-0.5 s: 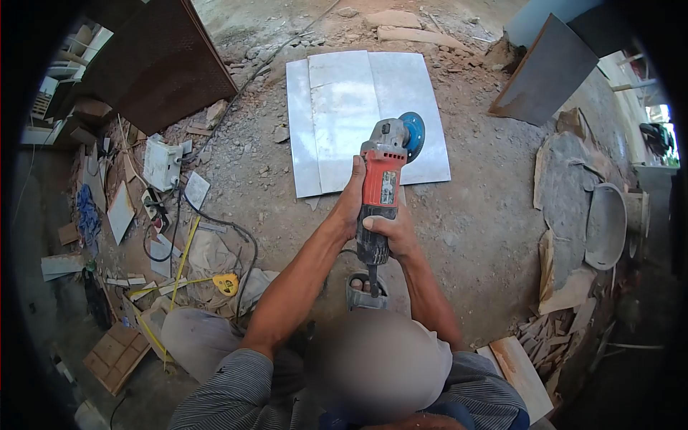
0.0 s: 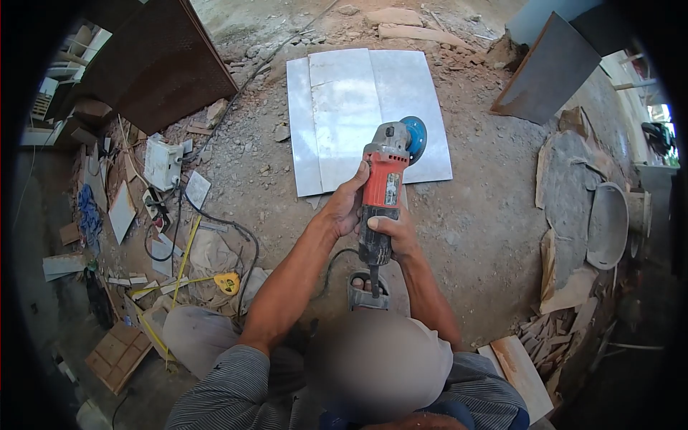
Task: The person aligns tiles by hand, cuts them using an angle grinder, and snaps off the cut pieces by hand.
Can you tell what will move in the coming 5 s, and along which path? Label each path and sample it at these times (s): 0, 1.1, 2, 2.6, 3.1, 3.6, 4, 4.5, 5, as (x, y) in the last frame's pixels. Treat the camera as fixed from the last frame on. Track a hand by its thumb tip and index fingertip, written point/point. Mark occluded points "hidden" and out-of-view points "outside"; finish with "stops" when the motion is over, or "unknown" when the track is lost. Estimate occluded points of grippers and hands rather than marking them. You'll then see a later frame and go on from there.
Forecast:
red angle grinder with blue disc: (384, 187) (372, 196) (388, 165) (371, 77) (363, 67) (361, 67) (361, 68) (361, 68) (361, 77)
left hand: (361, 161)/(389, 171) (343, 167)/(378, 177) (355, 134)/(389, 156) (350, 150)/(340, 116) (354, 131)/(341, 95) stops
right hand: (374, 223)/(369, 195) (358, 232)/(358, 199) (375, 194)/(376, 173) (358, 94)/(363, 88) (352, 79)/(355, 82) (351, 79)/(354, 82) (350, 79)/(353, 81) (350, 79)/(353, 82) (351, 89)/(353, 92)

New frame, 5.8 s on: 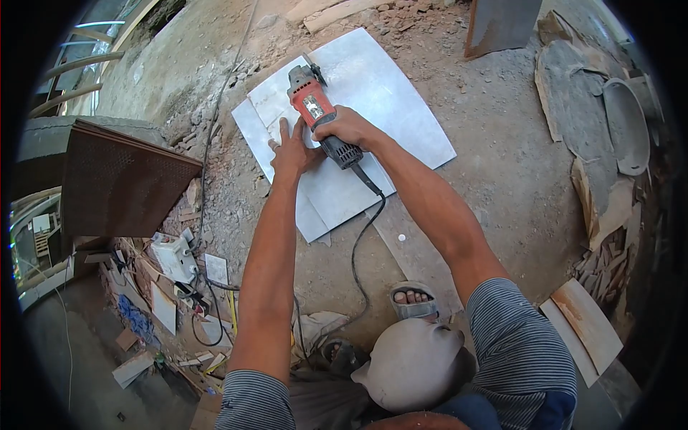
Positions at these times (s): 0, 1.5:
red angle grinder with blue disc: (318, 113) (339, 145)
right hand: (317, 138)/(320, 133) (341, 176)/(345, 160)

